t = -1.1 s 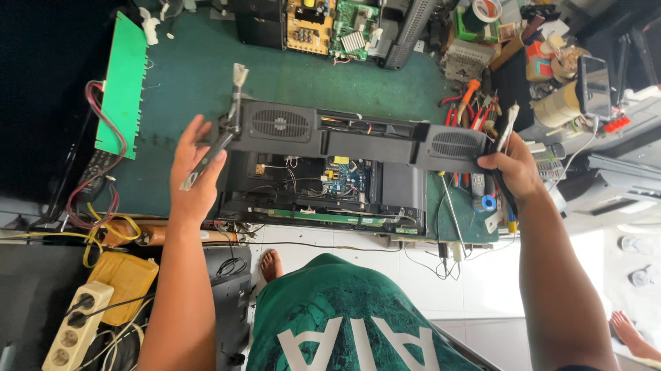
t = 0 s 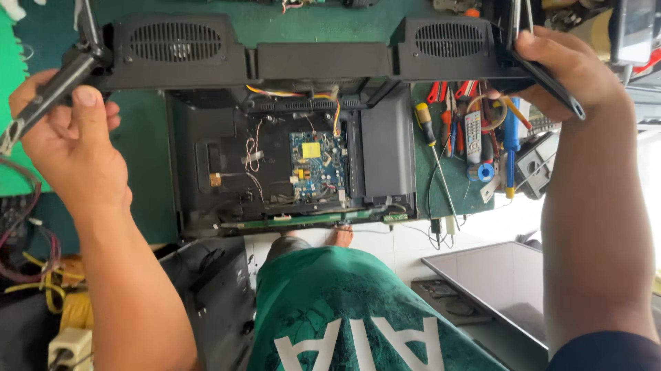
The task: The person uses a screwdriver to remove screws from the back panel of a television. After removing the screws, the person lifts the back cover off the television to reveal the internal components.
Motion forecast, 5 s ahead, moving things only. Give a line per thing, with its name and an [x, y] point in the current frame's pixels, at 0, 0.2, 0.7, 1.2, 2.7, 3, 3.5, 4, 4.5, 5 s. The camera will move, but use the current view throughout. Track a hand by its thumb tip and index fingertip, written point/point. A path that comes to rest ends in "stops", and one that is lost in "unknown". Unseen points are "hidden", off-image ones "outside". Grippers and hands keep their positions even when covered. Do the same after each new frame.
black TV back cover with speakers and legs: [322, 67] [304, 48] [304, 37] [307, 9] [318, 40] [307, 47] [307, 46] [307, 46] [312, 52] [317, 49]
small metal tweezers: hidden hidden [486, 78] hidden [384, 110] [356, 121] [334, 136] [334, 133] hidden hidden
red and yellow speaker cable: [305, 96] [305, 96] [305, 96] [305, 96] [305, 96] [305, 96] [305, 96] [290, 99] [281, 102] [280, 101]
left hand: [88, 90]/[65, 78] [81, 70]/[61, 59] [81, 58]/[65, 40] [40, 17]/outside [86, 42]/[62, 32] [83, 48]/[61, 40] [85, 49]/[60, 41] [82, 52]/[58, 43] [84, 56]/[61, 46] [93, 50]/[67, 49]
right hand: [523, 38]/[509, 66] [548, 19]/[511, 47] [544, 20]/[497, 31] [575, 5]/outside [375, 135]/[374, 139] [351, 132]/[351, 128] [335, 137]/[337, 136] [339, 139]/[344, 136] [342, 139]/[334, 131] [358, 123]/[368, 124]

